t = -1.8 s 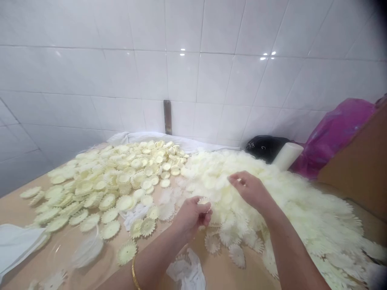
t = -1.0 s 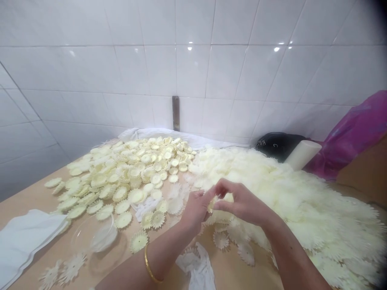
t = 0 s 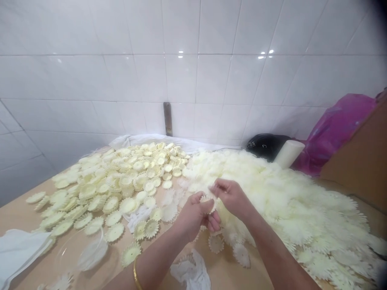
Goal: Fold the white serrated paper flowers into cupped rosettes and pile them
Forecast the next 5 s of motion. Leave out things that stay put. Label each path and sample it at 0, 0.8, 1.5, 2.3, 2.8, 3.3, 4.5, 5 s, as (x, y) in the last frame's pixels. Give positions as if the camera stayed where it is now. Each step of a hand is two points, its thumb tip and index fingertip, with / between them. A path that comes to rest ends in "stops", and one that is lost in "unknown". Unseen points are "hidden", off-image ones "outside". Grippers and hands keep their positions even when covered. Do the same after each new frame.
left hand: (218, 199)/(216, 199) (216, 194)/(216, 202) (212, 193)/(208, 207) (210, 194)/(208, 206) (213, 194)/(208, 208) (221, 200)/(217, 210) (214, 197)/(207, 203) (215, 197)/(211, 202)
right hand: (211, 187)/(219, 197) (226, 176)/(234, 187) (216, 190)/(216, 193) (210, 189)/(212, 194) (215, 179)/(224, 192) (238, 179)/(238, 179) (214, 190)/(218, 201) (216, 182)/(223, 194)

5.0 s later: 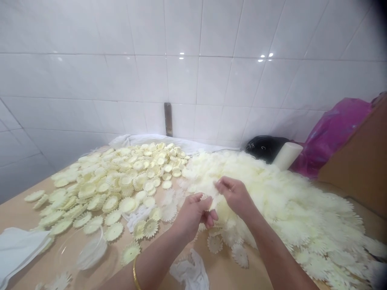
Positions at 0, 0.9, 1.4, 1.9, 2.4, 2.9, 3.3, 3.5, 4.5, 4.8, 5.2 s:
left hand: (215, 197)/(211, 202) (211, 196)/(204, 207) (209, 191)/(205, 205) (212, 195)/(207, 190) (215, 201)/(209, 203) (215, 200)/(210, 210) (212, 196)/(206, 207) (211, 194)/(205, 208) (208, 193)/(200, 201) (206, 190)/(204, 201) (211, 198)/(204, 207)
right hand: (216, 182)/(223, 194) (228, 179)/(239, 191) (206, 202)/(208, 204) (213, 187)/(218, 198) (230, 176)/(233, 186) (230, 178)/(240, 191) (209, 204)/(215, 203) (206, 205)/(212, 202) (207, 201)/(206, 201) (207, 197)/(209, 202) (231, 186)/(226, 188)

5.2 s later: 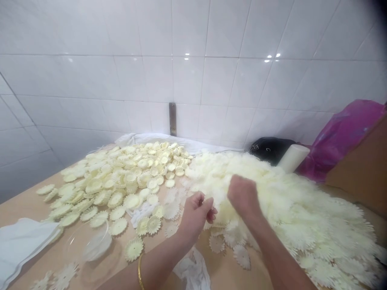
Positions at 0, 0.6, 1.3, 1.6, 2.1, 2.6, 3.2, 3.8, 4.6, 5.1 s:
left hand: (214, 197)/(206, 206) (214, 195)/(206, 203) (213, 198)/(208, 205) (211, 193)/(202, 204) (205, 186)/(209, 197) (209, 191)/(203, 199) (207, 190)/(200, 201) (214, 196)/(203, 205) (217, 201)/(208, 210) (212, 194)/(204, 207)
right hand: (234, 187)/(229, 189) (216, 182)/(227, 194) (225, 183)/(221, 185) (210, 200)/(210, 200) (212, 194)/(211, 200) (213, 193)/(210, 197) (207, 196)/(204, 205) (227, 189)/(224, 192) (235, 176)/(234, 186) (223, 185)/(221, 188)

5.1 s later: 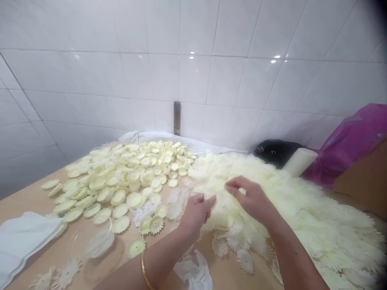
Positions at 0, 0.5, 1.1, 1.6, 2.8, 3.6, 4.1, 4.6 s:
right hand: (228, 186)/(226, 190) (216, 201)/(217, 205) (242, 185)/(239, 191) (220, 188)/(228, 199) (235, 180)/(232, 182) (220, 200)/(217, 209) (238, 182)/(235, 186) (215, 198)/(213, 200)

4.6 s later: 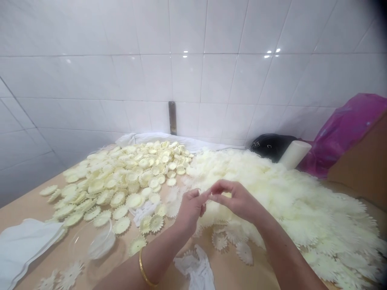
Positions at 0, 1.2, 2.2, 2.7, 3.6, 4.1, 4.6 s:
left hand: (210, 190)/(200, 202) (212, 192)/(201, 202) (213, 195)/(202, 205) (218, 198)/(207, 211) (211, 190)/(203, 206) (210, 188)/(208, 206) (210, 189)/(208, 206)
right hand: (212, 194)/(210, 196) (213, 194)/(212, 198) (224, 180)/(230, 190) (242, 171)/(249, 183) (215, 190)/(215, 199) (211, 195)/(210, 204) (213, 194)/(211, 201)

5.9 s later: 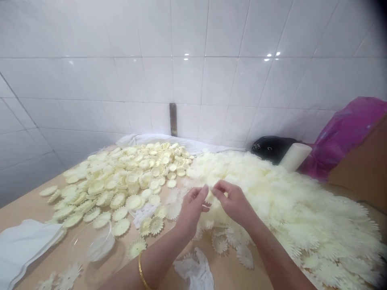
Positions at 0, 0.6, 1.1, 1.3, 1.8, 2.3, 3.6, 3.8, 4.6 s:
left hand: (209, 189)/(210, 196) (209, 191)/(201, 204) (207, 189)/(203, 203) (211, 191)/(204, 206) (211, 192)/(205, 205) (210, 193)/(202, 203) (210, 190)/(214, 200) (212, 190)/(211, 202) (206, 186)/(204, 200)
right hand: (215, 189)/(217, 197) (211, 191)/(212, 201) (209, 196)/(206, 205) (211, 196)/(209, 207) (232, 181)/(236, 190) (208, 198)/(208, 202) (215, 195)/(211, 205) (217, 194)/(215, 203) (207, 197)/(208, 205)

